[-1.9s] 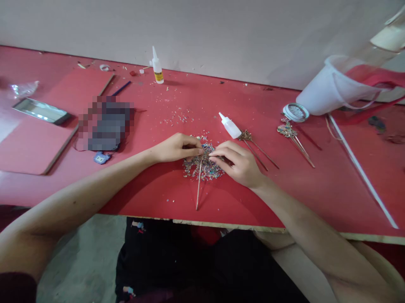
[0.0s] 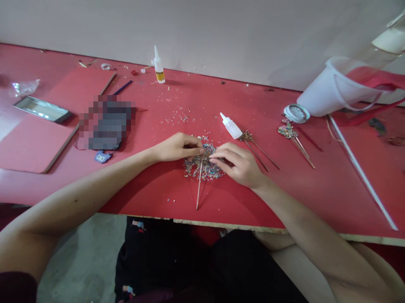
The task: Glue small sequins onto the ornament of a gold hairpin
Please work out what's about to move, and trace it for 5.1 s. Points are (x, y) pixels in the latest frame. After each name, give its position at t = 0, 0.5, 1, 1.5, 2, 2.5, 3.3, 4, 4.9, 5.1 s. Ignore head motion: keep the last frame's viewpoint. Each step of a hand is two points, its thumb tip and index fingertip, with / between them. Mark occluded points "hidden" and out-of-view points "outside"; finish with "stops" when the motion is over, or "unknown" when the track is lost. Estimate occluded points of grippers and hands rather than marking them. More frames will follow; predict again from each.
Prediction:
right hand: (214, 162)/(211, 161) (213, 163)/(211, 161) (214, 162)/(212, 160) (213, 162)/(211, 162) (222, 155)/(213, 152) (220, 157)/(211, 154) (214, 171)/(211, 171) stops

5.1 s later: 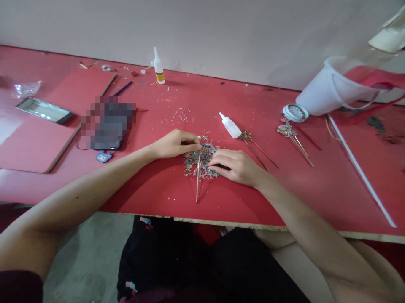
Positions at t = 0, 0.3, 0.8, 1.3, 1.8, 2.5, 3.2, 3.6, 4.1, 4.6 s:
right hand: (212, 169)/(209, 168) (212, 170)/(209, 169) (211, 172)/(209, 171) (211, 171)/(209, 170) (220, 159)/(208, 157) (212, 170)/(209, 168) (218, 161)/(212, 161) (219, 158)/(215, 155) (220, 160)/(221, 159) (222, 152)/(218, 152)

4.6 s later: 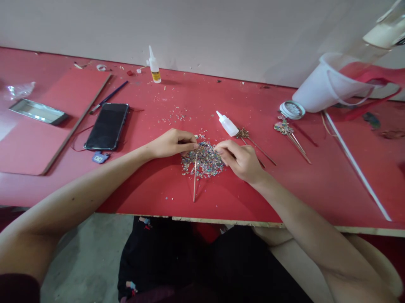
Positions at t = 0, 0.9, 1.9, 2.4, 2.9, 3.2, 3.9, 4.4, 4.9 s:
right hand: (219, 151)/(215, 151) (220, 144)/(216, 150) (220, 160)/(216, 158) (222, 163)/(219, 163) (224, 164)/(223, 166) (224, 164)/(223, 165) (220, 166)/(216, 168) (220, 162)/(213, 162) (220, 160)/(214, 157)

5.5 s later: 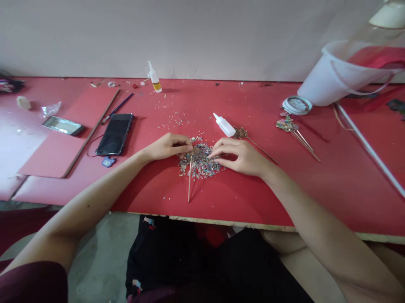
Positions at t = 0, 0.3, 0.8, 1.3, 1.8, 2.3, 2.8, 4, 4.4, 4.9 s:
right hand: (215, 161)/(209, 160) (214, 162)/(208, 163) (216, 163)/(210, 164) (215, 161)/(210, 162) (217, 158)/(211, 160) (225, 158)/(222, 159) (215, 158)/(210, 157) (222, 170)/(215, 165) (223, 166)/(217, 159) (220, 168)/(214, 162)

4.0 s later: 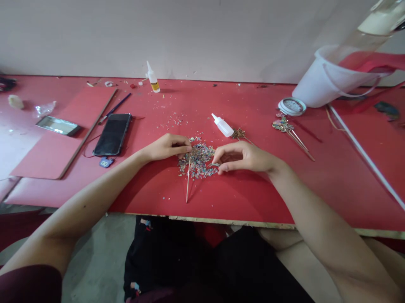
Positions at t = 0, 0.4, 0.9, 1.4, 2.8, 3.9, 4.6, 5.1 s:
small thin sequin-picking tool: (216, 164) (218, 159) (215, 162) (210, 155) (213, 171) (209, 162) (211, 172) (209, 172)
right hand: (222, 170)/(214, 164) (222, 165)/(216, 158) (219, 168)/(213, 162) (212, 161)/(208, 155) (217, 177)/(210, 171) (213, 167)/(208, 161) (216, 178)/(209, 171) (215, 179)/(208, 172)

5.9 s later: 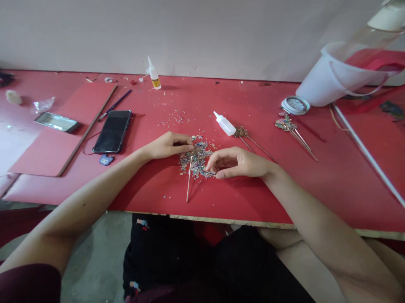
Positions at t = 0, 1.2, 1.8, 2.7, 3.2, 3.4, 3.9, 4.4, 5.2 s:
small thin sequin-picking tool: (211, 172) (211, 169) (210, 170) (209, 169) (209, 168) (209, 163) (211, 173) (203, 168) (207, 172)
right hand: (217, 179)/(209, 172) (217, 176)/(209, 169) (216, 176)/(207, 169) (215, 175)/(206, 168) (215, 174)/(208, 167) (214, 170)/(209, 163) (216, 180)/(207, 172) (208, 174)/(202, 167) (212, 179)/(205, 172)

